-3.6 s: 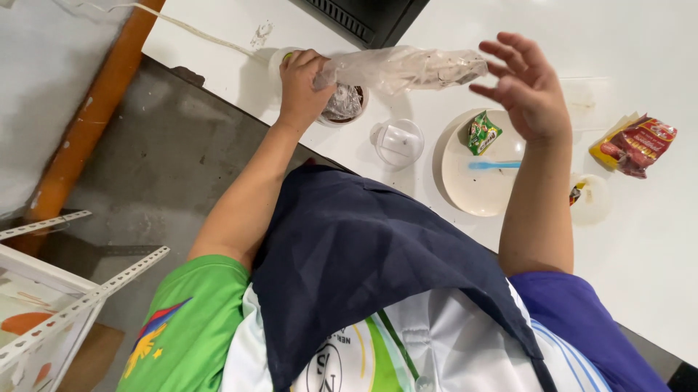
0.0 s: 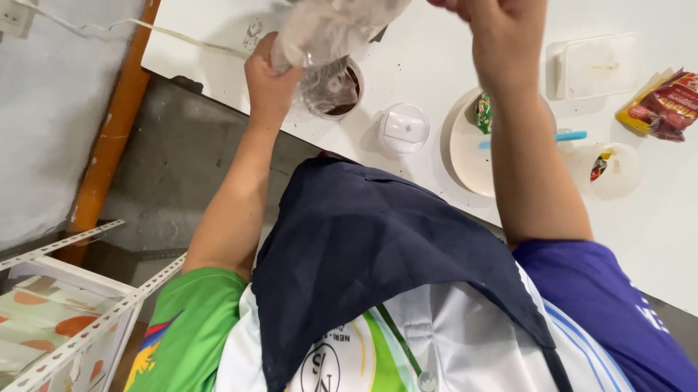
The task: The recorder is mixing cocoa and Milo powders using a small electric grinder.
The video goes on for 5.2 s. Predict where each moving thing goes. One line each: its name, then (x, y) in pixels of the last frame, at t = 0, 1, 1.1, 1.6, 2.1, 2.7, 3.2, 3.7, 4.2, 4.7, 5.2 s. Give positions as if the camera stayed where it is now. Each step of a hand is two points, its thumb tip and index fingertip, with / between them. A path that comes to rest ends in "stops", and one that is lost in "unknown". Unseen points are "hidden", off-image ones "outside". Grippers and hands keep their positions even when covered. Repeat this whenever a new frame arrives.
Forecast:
clear plastic bag: (333, 30) (299, 44) (308, 44) (311, 40) (337, 42) (347, 40) (422, 30) (451, 52) (482, 23) (472, 25) (472, 25)
yellow cocoa powder packet: (600, 167) (600, 167) (600, 167) (600, 167) (600, 167) (600, 167) (600, 167) (600, 167) (600, 167) (571, 161) (568, 167)
left hand: (308, 64)/(294, 38) (298, 64)/(296, 58) (299, 69)/(296, 59) (305, 62)/(299, 53) (315, 69)/(311, 42) (324, 61)/(322, 43) (376, 49)/(375, 23) (478, 10)/(472, 10) (475, 19)/outside (592, 174)/(607, 165) (589, 178)/(594, 170)
right hand: outside (348, 98)/(345, 81) (346, 97)/(345, 83) (351, 96)/(353, 90) (359, 86)/(362, 79) (358, 89)/(361, 83) (369, 92)/(373, 83) (500, 144)/(496, 139) (639, 193)/(644, 188) (564, 181)/(568, 179) (568, 187)/(566, 185)

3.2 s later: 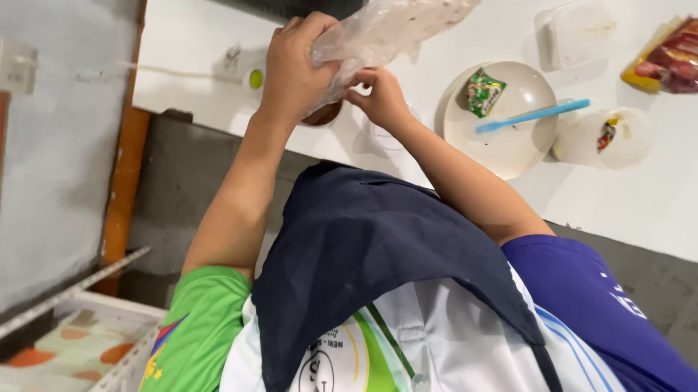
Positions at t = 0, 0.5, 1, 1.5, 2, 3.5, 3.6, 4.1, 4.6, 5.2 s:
clear plastic bag: (382, 33) (430, 41) (460, 4) (440, 21) stops
yellow cocoa powder packet: (607, 134) (607, 134) (607, 134) (575, 131) (574, 137) (563, 71) (511, 74) (315, 96) (290, 87) (296, 99)
left hand: (339, 59)/(332, 34) outside (450, 1)/outside (596, 143)/(611, 132) (594, 147)/(598, 138) (522, 69)/(540, 58) (479, 66)/(500, 53) (280, 95)/(289, 86) (263, 82)/(251, 76) (289, 90)/(272, 77)
right hand: (348, 97)/(352, 87) (492, 127)/(487, 122) (651, 156)/(656, 150) (571, 152)/(574, 149) (576, 158)/(574, 156) (584, 120)/(591, 108) (538, 124)/(540, 115) (357, 130)/(353, 123) (340, 96)/(338, 83) (309, 129)/(305, 69)

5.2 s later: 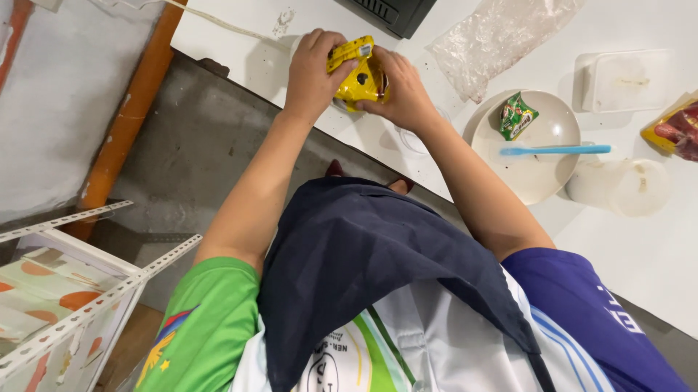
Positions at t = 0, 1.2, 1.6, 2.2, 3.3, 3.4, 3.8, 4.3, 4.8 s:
yellow cocoa powder packet: (358, 74) (362, 73) (360, 70) (366, 74) (373, 79) (373, 77) (370, 76) stops
left hand: (354, 63)/(344, 46) (355, 84)/(337, 49) (348, 88)/(332, 74) (343, 81)/(339, 71) (340, 64)/(350, 49) (337, 61)/(348, 45) (340, 52)/(350, 40) (330, 49)/(341, 14) (323, 57)/(334, 29)
right hand: (360, 108)/(373, 48) (382, 55)/(382, 41) (357, 109)/(375, 26) (355, 99)/(381, 27) (382, 68)/(379, 54) (384, 66)/(381, 54) (392, 60)/(389, 51) (400, 50)/(397, 43) (407, 51)/(403, 46)

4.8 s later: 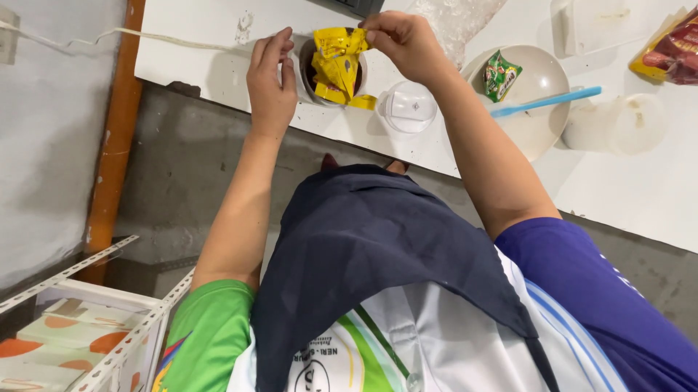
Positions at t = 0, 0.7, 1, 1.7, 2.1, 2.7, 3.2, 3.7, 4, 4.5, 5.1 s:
yellow cocoa powder packet: (339, 65) (386, 28) (399, 35) (391, 36) (378, 34) (342, 57) (324, 57) (344, 55) (335, 62) (331, 47) (330, 53)
left hand: (285, 62)/(289, 31) (287, 58)/(289, 28) (334, 63)/(334, 39) (340, 51)/(338, 51) (331, 57)/(331, 55) (285, 53)/(292, 41) (280, 63)/(288, 52) (308, 67)/(302, 35) (337, 83)/(315, 28) (336, 66)/(315, 31) (330, 64)/(311, 35)
right hand: (368, 37)/(364, 33) (420, 29)/(411, 28) (419, 40)/(407, 24) (417, 40)/(407, 27) (416, 32)/(408, 28) (394, 26)/(388, 25) (373, 31)/(366, 26) (394, 29)/(390, 24) (391, 27)/(384, 17) (360, 57)/(359, 49) (359, 47)/(356, 43)

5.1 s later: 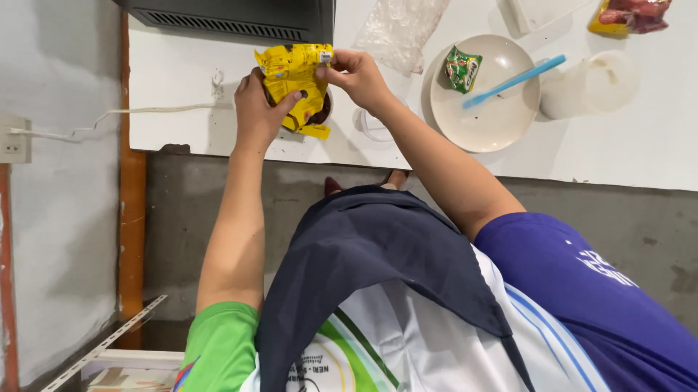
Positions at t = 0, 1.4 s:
yellow cocoa powder packet: (294, 84) (384, 102)
left hand: (297, 94)/(273, 73) (307, 114)/(297, 79)
right hand: (318, 72)/(316, 69) (413, 98)/(409, 88)

